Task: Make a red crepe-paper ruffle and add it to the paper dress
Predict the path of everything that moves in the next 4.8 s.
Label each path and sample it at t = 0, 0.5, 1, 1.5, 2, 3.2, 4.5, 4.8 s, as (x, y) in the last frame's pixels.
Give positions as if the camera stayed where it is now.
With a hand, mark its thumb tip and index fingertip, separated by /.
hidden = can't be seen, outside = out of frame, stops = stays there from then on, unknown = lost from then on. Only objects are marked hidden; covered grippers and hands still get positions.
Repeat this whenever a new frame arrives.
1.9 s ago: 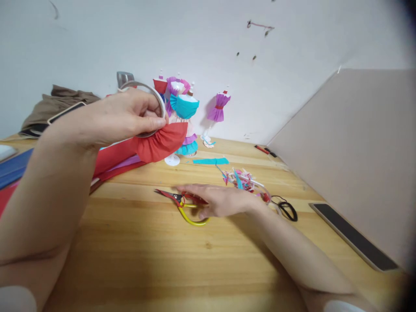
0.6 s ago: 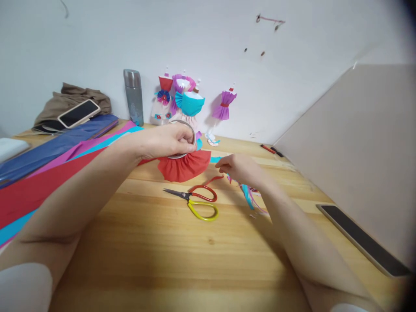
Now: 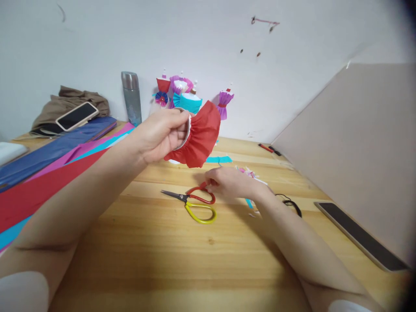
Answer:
red crepe-paper ruffle: (202, 139) (211, 130) (216, 142) (224, 142) (201, 107) (195, 109) (206, 133) (203, 131)
roll of white tape: (178, 130) (182, 123) (189, 145) (197, 152) (181, 130) (169, 125) (186, 148) (183, 143)
scissors with red and yellow handles: (190, 201) (190, 201) (190, 201) (190, 201) (190, 201) (260, 179) (235, 154) (228, 156)
narrow red paper offcut: (204, 185) (212, 177) stops
left hand: (192, 113)/(194, 118) (198, 129)/(196, 110) (202, 134)/(195, 130) (224, 145)/(209, 148) (220, 123)/(199, 130) (197, 114)/(178, 122) (210, 127)/(193, 143) (211, 126)/(193, 139)
right hand: (211, 188)/(206, 191) (212, 164)/(207, 165) (198, 175)/(192, 156) (205, 163)/(204, 152) (193, 188)/(197, 186) (268, 212)/(227, 168) (225, 153)/(216, 153) (212, 155)/(206, 157)

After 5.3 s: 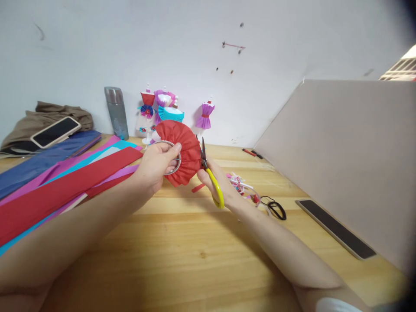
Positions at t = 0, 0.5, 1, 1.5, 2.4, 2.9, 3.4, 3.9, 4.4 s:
red crepe-paper ruffle: (187, 147) (187, 148) (195, 154) (196, 160) (183, 134) (186, 146) stops
roll of white tape: (166, 158) (167, 159) (174, 166) (176, 169) (166, 150) (169, 158) (170, 157) stops
scissors with red and yellow handles: (206, 168) (206, 169) (224, 159) (232, 151) (211, 161) (216, 163) (214, 165) stops
left hand: (190, 142)/(175, 155) (184, 144)/(176, 156) (201, 158)/(189, 168) (192, 163)/(186, 171) (188, 138)/(172, 152) (185, 146)/(173, 155) (189, 143)/(176, 156) (193, 145)/(176, 159) (195, 145)/(178, 159)
right hand: (190, 169)/(185, 161) (190, 169)/(186, 164) (201, 160)/(213, 147) (213, 148)/(217, 142) (200, 162)/(188, 154) (198, 165)/(196, 149) (195, 170)/(197, 154) stops

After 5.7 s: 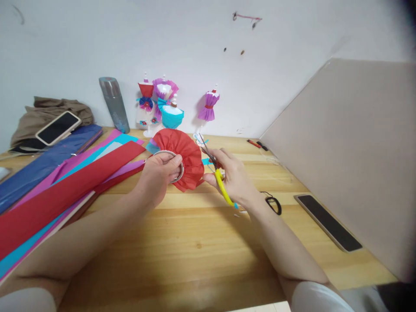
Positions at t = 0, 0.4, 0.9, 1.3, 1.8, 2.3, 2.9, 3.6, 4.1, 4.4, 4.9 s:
red crepe-paper ruffle: (187, 153) (185, 150) (187, 153) (187, 153) (187, 153) (185, 148) (185, 144) (186, 146) stops
roll of white tape: (168, 166) (168, 165) (169, 167) (169, 168) (169, 167) (165, 162) (163, 157) (163, 159) stops
right hand: (200, 174)/(200, 152) (195, 174)/(199, 155) (195, 173)/(200, 157) (194, 174)/(199, 158) (195, 173)/(200, 163) (197, 171)/(203, 171) (197, 174)/(197, 164) (195, 171)/(200, 174) (193, 172)/(202, 175) stops

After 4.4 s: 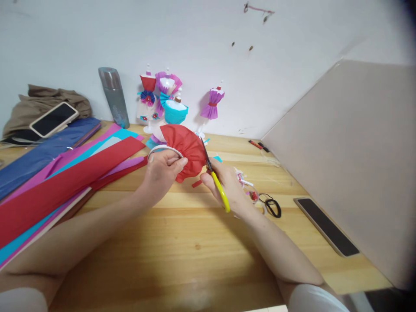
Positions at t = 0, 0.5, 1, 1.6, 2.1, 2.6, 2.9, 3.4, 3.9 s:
scissors with red and yellow handles: (212, 172) (213, 171) (217, 168) (218, 170) (214, 173) (216, 169) (217, 168) (210, 174) (222, 168)
left hand: (187, 160)/(181, 169) (188, 160)/(181, 170) (187, 158)/(181, 168) (190, 158)/(179, 166) (187, 158)/(181, 167) (189, 159)/(181, 166) (192, 153)/(175, 164) (192, 152)/(176, 164) (184, 149)/(173, 161)
right hand: (195, 172)/(205, 176) (196, 170)/(205, 177) (202, 165)/(201, 170) (204, 170)/(198, 166) (197, 173)/(198, 172) (201, 168)/(200, 168) (205, 169)/(198, 163) (196, 175)/(193, 175) (206, 166)/(202, 169)

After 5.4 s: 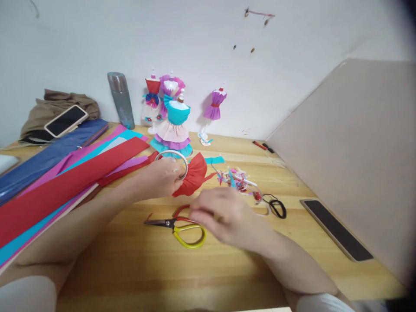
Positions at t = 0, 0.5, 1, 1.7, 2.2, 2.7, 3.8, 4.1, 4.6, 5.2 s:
red crepe-paper ruffle: (194, 174) (191, 194) (186, 194) (181, 188) (191, 186) (176, 174) (172, 133) (173, 132) (168, 156) (168, 191)
roll of white tape: (171, 166) (177, 174) (175, 170) (176, 173) (167, 159) hidden hidden hidden hidden hidden
left hand: (179, 180)/(173, 185) (182, 189)/(172, 187) (179, 184)/(173, 186) (190, 169)/(175, 177) (182, 182)/(169, 187) (168, 163)/(152, 171) (151, 115)/(144, 120) (149, 112)/(146, 119) (146, 143)/(133, 148) (158, 177)/(138, 188)
right hand: (187, 209)/(190, 214) (192, 179)/(192, 181) (190, 182)/(191, 183) (202, 177)/(208, 181) (210, 169)/(217, 171) (203, 162)/(207, 165) (182, 126)/(186, 130) (182, 125)/(187, 128) (182, 147)/(187, 149) (189, 176)/(195, 174)

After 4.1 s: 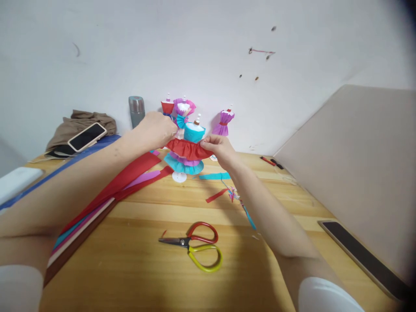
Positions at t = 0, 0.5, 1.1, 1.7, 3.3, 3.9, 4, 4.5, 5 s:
red crepe-paper ruffle: (189, 150) (187, 174) (186, 208) (190, 216) (183, 219) (186, 212) (186, 212) (186, 193) (185, 195)
roll of white tape: hidden hidden hidden (167, 207) (162, 217) stops
left hand: (169, 132)/(165, 137) (168, 161)/(154, 165) (177, 194)/(157, 203) (166, 222)/(164, 230) (184, 201)/(183, 204) (200, 199)/(198, 200) (198, 199)/(196, 199) (185, 177)/(182, 177) (186, 181)/(181, 178)
right hand: (199, 144)/(203, 146) (201, 165)/(205, 167) (207, 193)/(211, 192) (208, 199)/(215, 198) (196, 211)/(198, 206) (200, 201)/(201, 198) (199, 198)/(201, 189) (210, 253)/(199, 244) (207, 243)/(191, 237)

